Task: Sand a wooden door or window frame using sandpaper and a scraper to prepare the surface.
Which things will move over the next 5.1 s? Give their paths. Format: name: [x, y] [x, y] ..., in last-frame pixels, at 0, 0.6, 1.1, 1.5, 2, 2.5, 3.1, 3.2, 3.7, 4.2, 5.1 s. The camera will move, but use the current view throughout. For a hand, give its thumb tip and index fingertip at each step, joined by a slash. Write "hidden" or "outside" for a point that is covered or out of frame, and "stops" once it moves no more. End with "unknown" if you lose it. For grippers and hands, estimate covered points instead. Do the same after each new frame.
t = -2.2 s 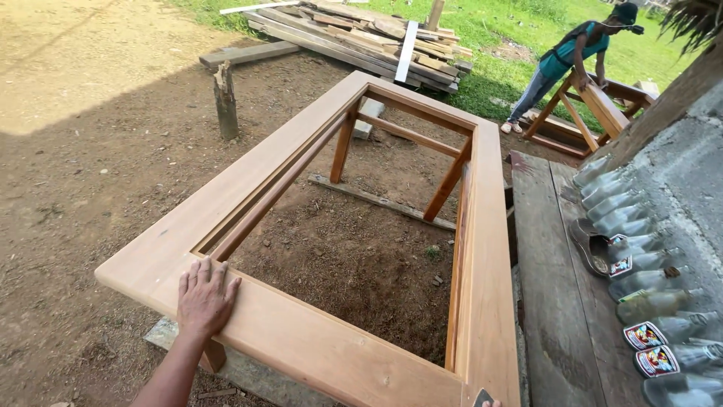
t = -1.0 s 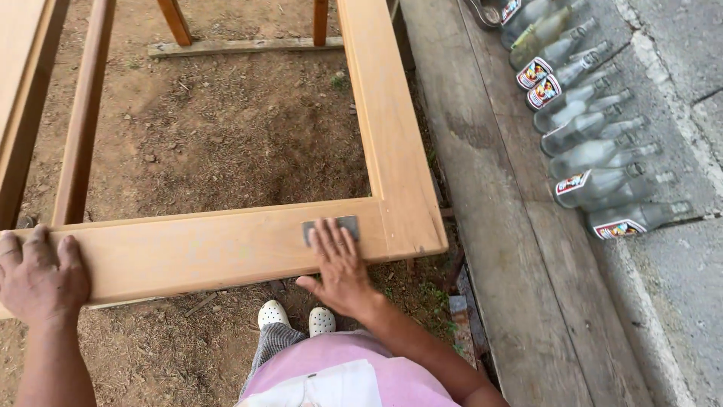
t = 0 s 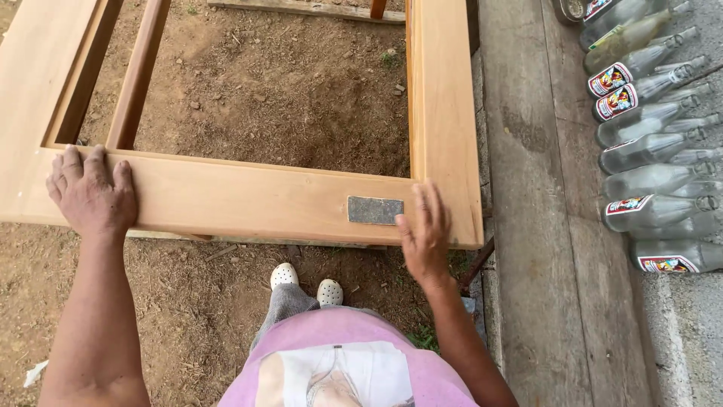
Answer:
folded gray sandpaper: [375, 210] [374, 208] [323, 151] [266, 149] [389, 167] [388, 165] [399, 168] [403, 168] [282, 155] [279, 157] [244, 156]
left hand: [124, 164]/[98, 149] [371, 219]/[367, 175] [314, 152]/[318, 141] [259, 147]/[261, 143] [383, 168]/[380, 162] [380, 166]/[379, 162] [390, 166]/[389, 162] [391, 166]/[393, 161] [277, 154]/[280, 150] [272, 154]/[279, 151] [240, 158]/[238, 152]
right hand: [402, 215]/[420, 186] [445, 194]/[471, 182] [447, 194]/[474, 183] [446, 192]/[471, 183] [449, 193]/[474, 184] [448, 193]/[473, 184] [447, 194]/[472, 184] [446, 194]/[471, 185] [446, 192]/[465, 182] [446, 195]/[464, 189] [444, 198]/[462, 190]

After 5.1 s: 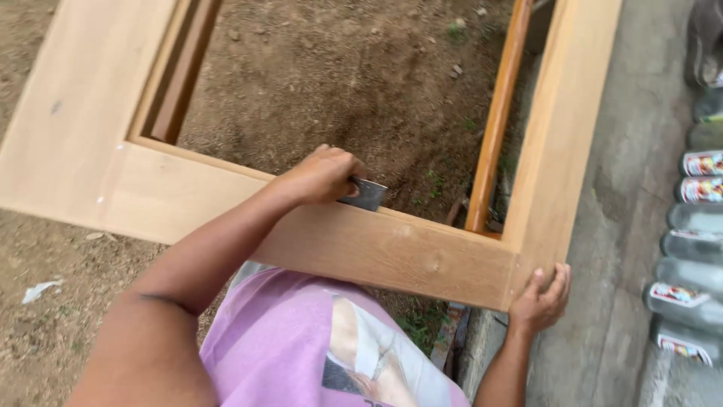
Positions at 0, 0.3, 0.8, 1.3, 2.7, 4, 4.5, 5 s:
folded gray sandpaper: [361, 193] [329, 181] [492, 229] [458, 216] [484, 286] [337, 231] [483, 274] [281, 234]
left hand: [357, 193]/[354, 184] [325, 183]/[325, 172] [484, 228]/[484, 223] [454, 214]/[454, 212] [509, 354]/[518, 292] [407, 242]/[371, 194] [515, 338]/[519, 279] [368, 237]/[314, 194]
right hand: [539, 271]/[558, 267] [543, 270]/[564, 265] [547, 271]/[572, 266] [543, 269]/[569, 263] [558, 268]/[577, 256] [559, 263]/[571, 255] [558, 260]/[569, 254] [552, 257]/[564, 250]

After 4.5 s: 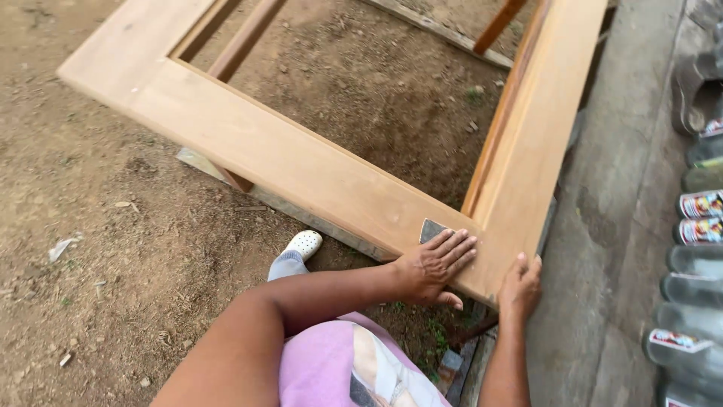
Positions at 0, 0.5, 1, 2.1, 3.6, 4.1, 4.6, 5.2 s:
folded gray sandpaper: [436, 235] [256, 148] [269, 159] [100, 56] outside [39, 25] [79, 15] [86, 37]
left hand: [461, 305]/[471, 244] [329, 168]/[291, 123] [329, 187]/[306, 140] [157, 103]/[145, 48] [161, 21]/outside [93, 79]/[95, 28] [126, 70]/[134, 20] [121, 99]/[137, 42]
right hand: [523, 255]/[538, 256] [519, 254]/[535, 255] [523, 253]/[538, 259] [426, 203]/[446, 207] [431, 210]/[441, 212] [426, 210]/[434, 210] [418, 199]/[425, 200] [407, 193]/[418, 194]

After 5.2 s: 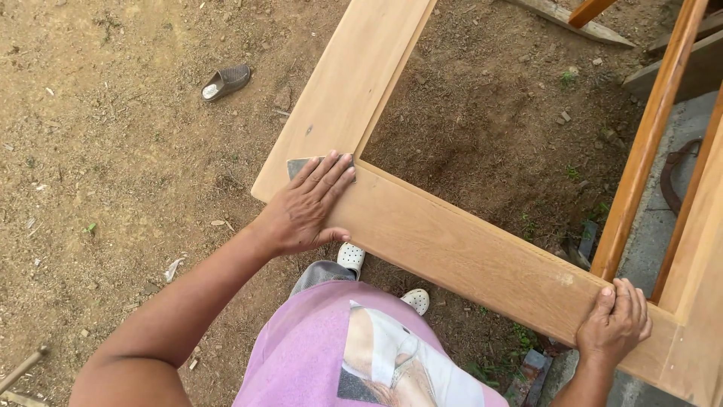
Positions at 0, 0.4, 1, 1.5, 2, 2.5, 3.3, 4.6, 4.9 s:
folded gray sandpaper: [305, 171] [423, 221] [372, 221] [428, 226] [423, 217] [436, 222] [426, 203] [690, 337] [705, 345]
left hand: [352, 241]/[350, 167] [454, 300]/[460, 226] [448, 246]/[403, 192] [350, 189]/[309, 154] [335, 149]/[308, 108] [350, 155]/[323, 111] [349, 161]/[326, 118] [349, 161]/[327, 154] [355, 164]/[325, 144]
right hand: [610, 291]/[614, 285] [609, 286]/[614, 282] [605, 285]/[614, 276] [613, 295]/[633, 283] [394, 221]/[443, 198] [420, 252]/[443, 217] [378, 246]/[427, 203] [640, 340]/[687, 329] [662, 354]/[702, 337]

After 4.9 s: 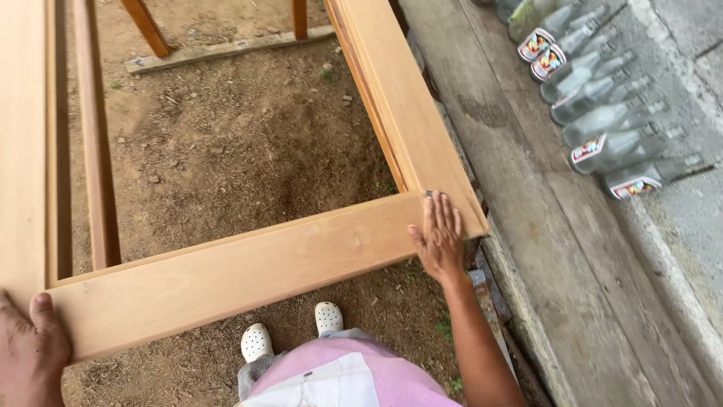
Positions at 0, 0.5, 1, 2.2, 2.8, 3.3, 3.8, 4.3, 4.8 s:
folded gray sandpaper: [430, 200] [384, 221] [422, 208] [240, 279] [409, 213] [141, 282] [409, 195] [211, 240] [60, 290]
right hand: [413, 229]/[432, 195] [373, 265]/[386, 219] [410, 245]/[428, 207] [238, 341]/[244, 278] [377, 229]/[410, 207] [135, 344]/[150, 276] [380, 205]/[415, 187] [182, 294]/[213, 237] [35, 363]/[60, 289]

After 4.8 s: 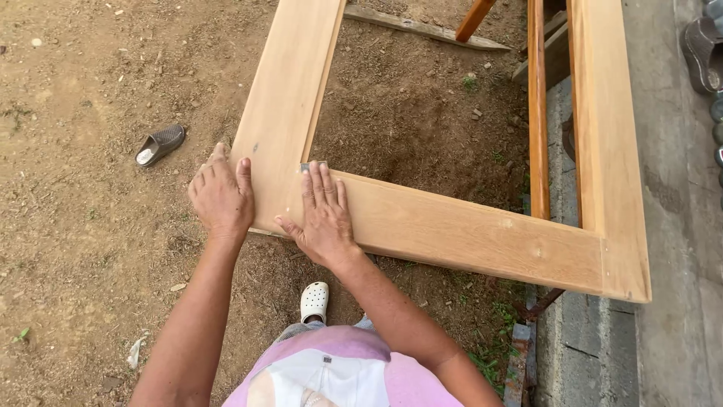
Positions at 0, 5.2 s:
folded gray sandpaper: [312, 173] [558, 226]
left hand: [245, 159]/[216, 143] [224, 158]/[222, 170]
right hand: [274, 222]/[307, 172] [521, 240]/[552, 225]

